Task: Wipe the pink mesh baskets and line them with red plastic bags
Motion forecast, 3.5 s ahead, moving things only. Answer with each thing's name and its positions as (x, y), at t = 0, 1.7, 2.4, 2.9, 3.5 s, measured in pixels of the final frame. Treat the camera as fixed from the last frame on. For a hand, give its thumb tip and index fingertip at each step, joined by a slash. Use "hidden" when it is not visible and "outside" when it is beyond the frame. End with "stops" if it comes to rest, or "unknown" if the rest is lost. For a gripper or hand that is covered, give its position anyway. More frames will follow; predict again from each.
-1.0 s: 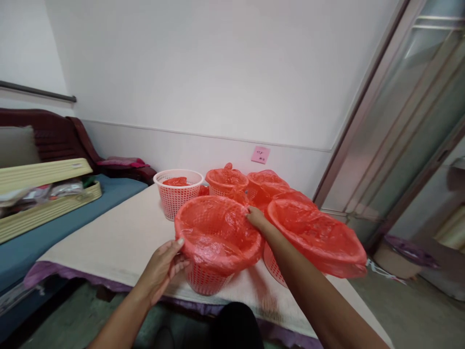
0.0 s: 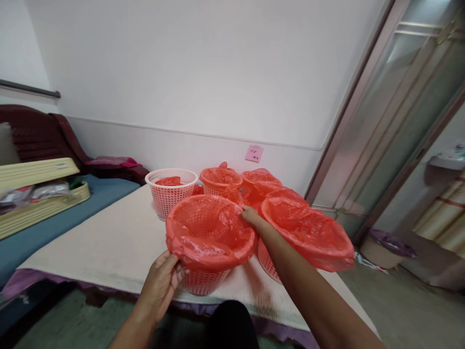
pink mesh basket lined with red bag: (209, 241) (204, 241) (191, 245) (223, 243) (226, 236)
left hand: (184, 249)/(185, 247) (180, 262)/(180, 253) (167, 275)/(160, 264) (207, 267)/(207, 260) (213, 249)/(215, 244)
right hand: (233, 211)/(234, 213) (247, 216)/(236, 219) (235, 275)/(234, 276) (239, 278)/(239, 272) (241, 274)/(247, 264)

